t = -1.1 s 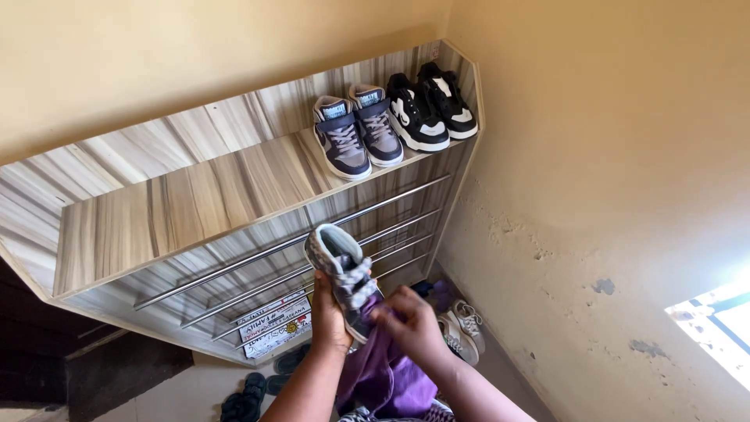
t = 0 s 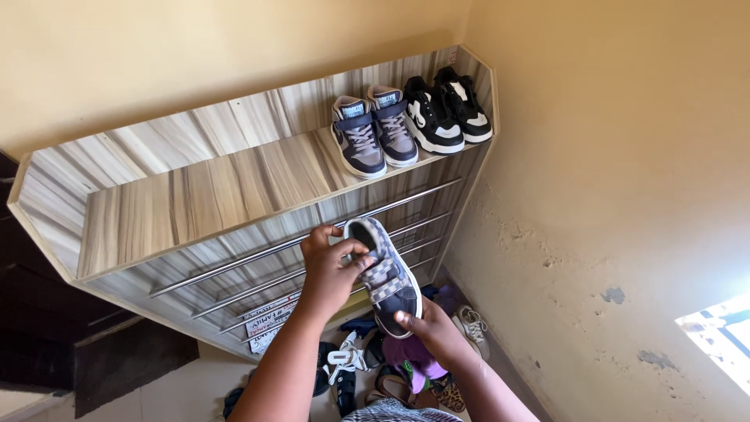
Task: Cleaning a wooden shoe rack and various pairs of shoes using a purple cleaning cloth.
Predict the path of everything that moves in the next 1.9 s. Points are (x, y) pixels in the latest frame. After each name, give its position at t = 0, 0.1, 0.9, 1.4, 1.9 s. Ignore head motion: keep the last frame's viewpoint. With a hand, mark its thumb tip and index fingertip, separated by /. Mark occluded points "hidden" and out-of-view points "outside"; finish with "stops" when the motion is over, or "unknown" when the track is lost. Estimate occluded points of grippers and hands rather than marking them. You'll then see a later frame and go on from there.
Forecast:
checkered velcro sneaker: (382, 275) (384, 273) (357, 262) (346, 265) (311, 249)
purple cleaning cloth: (410, 355) (406, 359) (427, 337) (368, 288) (378, 347)
left hand: (366, 266)/(361, 256) (374, 264)/(366, 255) (355, 287)/(359, 274) (343, 283)/(360, 272) (310, 261)/(315, 248)
right hand: (394, 318)/(391, 304) (397, 314)/(389, 305) (445, 262)/(436, 259) (381, 286)/(386, 257) (379, 303)/(372, 294)

